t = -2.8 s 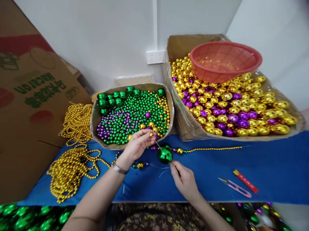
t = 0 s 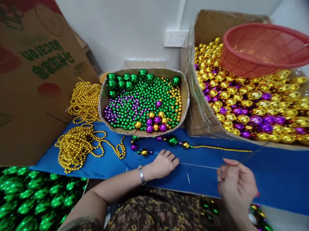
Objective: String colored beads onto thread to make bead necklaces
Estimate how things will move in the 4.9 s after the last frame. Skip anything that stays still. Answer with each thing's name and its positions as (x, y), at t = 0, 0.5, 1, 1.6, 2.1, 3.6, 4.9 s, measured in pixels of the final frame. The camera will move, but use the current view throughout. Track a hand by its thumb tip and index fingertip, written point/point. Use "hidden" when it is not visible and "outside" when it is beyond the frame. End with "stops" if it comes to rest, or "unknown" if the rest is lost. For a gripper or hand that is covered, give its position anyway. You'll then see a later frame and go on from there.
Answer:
long beading needle: (249, 158) (264, 159) (283, 159) (192, 145) (171, 149) (168, 147) (178, 164)
partly strung bead necklace with thread: (144, 152) (133, 153) (133, 154) stops
medium purple bead: hidden hidden hidden hidden (152, 127) (160, 134) (168, 152)
left hand: (174, 164)/(176, 162) (153, 154)/(158, 150) (162, 166)/(166, 159) (153, 128)/(152, 126) (154, 129)/(156, 124) (162, 137)/(158, 124) (172, 157)/(167, 146)

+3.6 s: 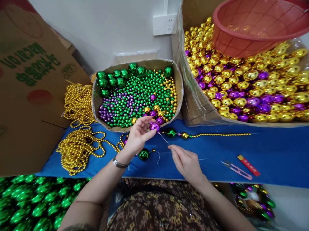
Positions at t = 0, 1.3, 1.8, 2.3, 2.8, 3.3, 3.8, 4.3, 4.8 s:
long beading needle: (165, 140) (177, 155) (169, 141) (165, 139) (160, 137) (161, 134) (160, 134) (161, 136) (156, 133)
medium purple bead: (154, 128) (165, 145) (175, 149) (173, 148) (168, 145) (168, 142) (168, 143) stops
small green bead: hidden hidden hidden hidden hidden (149, 122) (152, 124) (162, 135) (160, 137)
medium gold bead: (135, 121) (135, 121) (135, 121) (135, 121) (135, 121) (135, 121) (135, 122) (136, 122) (145, 121)
left hand: (156, 130)/(152, 118) (169, 149)/(164, 140) (164, 144)/(163, 134) (135, 113)/(137, 111) (137, 113)/(140, 111) (148, 120)/(150, 118) (152, 126)/(152, 120) (140, 122)/(139, 119) (143, 119)/(149, 115)
right hand: (173, 151)/(167, 147) (183, 165)/(178, 160) (181, 156)/(176, 154) (179, 155)/(175, 154) (174, 151)/(169, 151) (174, 149)/(169, 147) (174, 149)/(169, 147) (174, 150)/(170, 149) (173, 150)/(168, 149)

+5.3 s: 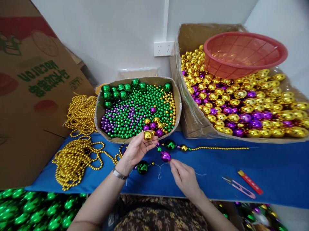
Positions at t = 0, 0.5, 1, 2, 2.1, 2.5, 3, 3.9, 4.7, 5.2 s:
long beading needle: (155, 145) (168, 159) (164, 151) (162, 149) (162, 150) (163, 150) (168, 152) (247, 151) hidden hidden
partly strung bead necklace with thread: (135, 166) (135, 166) (135, 166) (135, 166) (135, 166) (135, 166) (135, 166) (131, 164) (127, 163) (135, 164)
medium purple bead: (166, 157) (163, 154) (167, 157) (167, 156) (167, 156) (169, 156) (172, 165) hidden hidden hidden
medium gold bead: (148, 135) (153, 141) (160, 145) (157, 143) (157, 144) (158, 144) (169, 158) hidden (162, 163) (156, 167)
small purple bead: hidden hidden hidden (148, 130) (148, 132) (152, 135) (167, 155) (182, 163) (170, 166) (162, 168)
left hand: (145, 131)/(152, 132) (152, 139)/(156, 136) (155, 144)/(160, 135) (147, 128)/(148, 127) (148, 130)/(149, 129) (152, 136)/(151, 133) (167, 150)/(167, 149) (176, 170)/(181, 166) (163, 168)/(170, 162) (153, 143)/(155, 138)
right hand: (172, 164)/(167, 161) (172, 163)/(166, 158) (168, 160)/(167, 161) (171, 159)/(170, 161) (172, 159)/(170, 161) (173, 160)/(172, 162) (179, 163)/(176, 158) (232, 161)/(227, 160) unknown

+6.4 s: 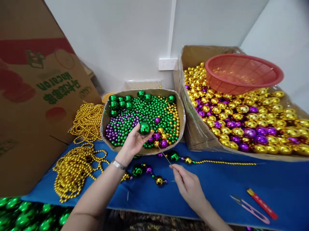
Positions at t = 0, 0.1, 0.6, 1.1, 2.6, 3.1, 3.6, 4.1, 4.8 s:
long beading needle: (165, 156) (162, 155) (165, 157) (169, 163) (175, 150) (174, 148) (178, 160) (178, 165) (168, 159)
large green bead: (144, 129) (147, 133) (151, 139) (163, 153) (182, 162) (181, 159) (180, 167) hidden hidden
small gold bead: hidden hidden hidden hidden hidden (168, 137) (178, 159) hidden hidden
left hand: (139, 123)/(144, 124) (141, 127)/(147, 128) (146, 133)/(151, 132) (160, 152)/(162, 143) (174, 122)/(176, 121) (169, 135)/(170, 134) (178, 157)/(178, 154) (175, 157)/(177, 156) (156, 137)/(156, 135)
right hand: (176, 171)/(170, 167) (175, 171)/(169, 167) (177, 171)/(170, 168) (177, 171)/(171, 168) (190, 172)/(185, 172) (190, 171)/(185, 172) (187, 176)/(182, 172) (182, 173)/(176, 168) (179, 174)/(173, 171)

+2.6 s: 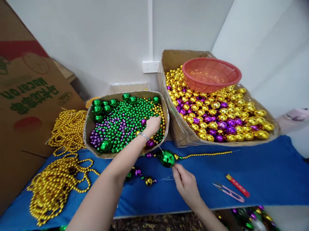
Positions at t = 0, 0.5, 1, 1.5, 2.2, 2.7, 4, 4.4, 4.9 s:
long beading needle: (160, 149) (160, 147) (164, 158) (163, 163) (154, 159) (155, 161) (156, 162) (155, 161) (160, 165)
large green bead: (167, 159) (166, 157) (166, 164) hidden hidden hidden hidden hidden (162, 176)
small gold bead: hidden (152, 138) (163, 158) hidden hidden hidden hidden hidden hidden
medium purple bead: hidden hidden (138, 141) (138, 141) (143, 141) (143, 144) (142, 146) (145, 147) (155, 159)
left hand: (160, 123)/(161, 121) (153, 135)/(154, 135) (162, 156)/(162, 153) (158, 155)/(160, 155) (140, 138)/(141, 136) (141, 140)/(141, 141) (139, 143)/(141, 144) (143, 146)/(144, 145) (148, 151)/(149, 146)
right hand: (174, 168)/(170, 169) (174, 167)/(170, 168) (173, 172)/(169, 170) (168, 170)/(163, 166) (165, 172)/(159, 169) (165, 172)/(159, 169) (166, 173)/(160, 172) (166, 172)/(160, 171) (166, 172)/(160, 169)

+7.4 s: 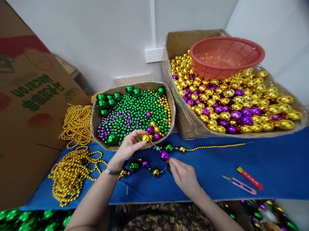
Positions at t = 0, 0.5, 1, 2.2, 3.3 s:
long beading needle: (154, 144) (154, 145) (154, 146) (161, 151) (160, 154)
medium gold bead: (145, 139) (145, 139) (144, 139) (151, 145) (151, 146)
left hand: (146, 142)/(147, 133) (148, 142)/(149, 133) (147, 139)/(148, 133) (154, 149)/(149, 137) (156, 149)/(149, 138)

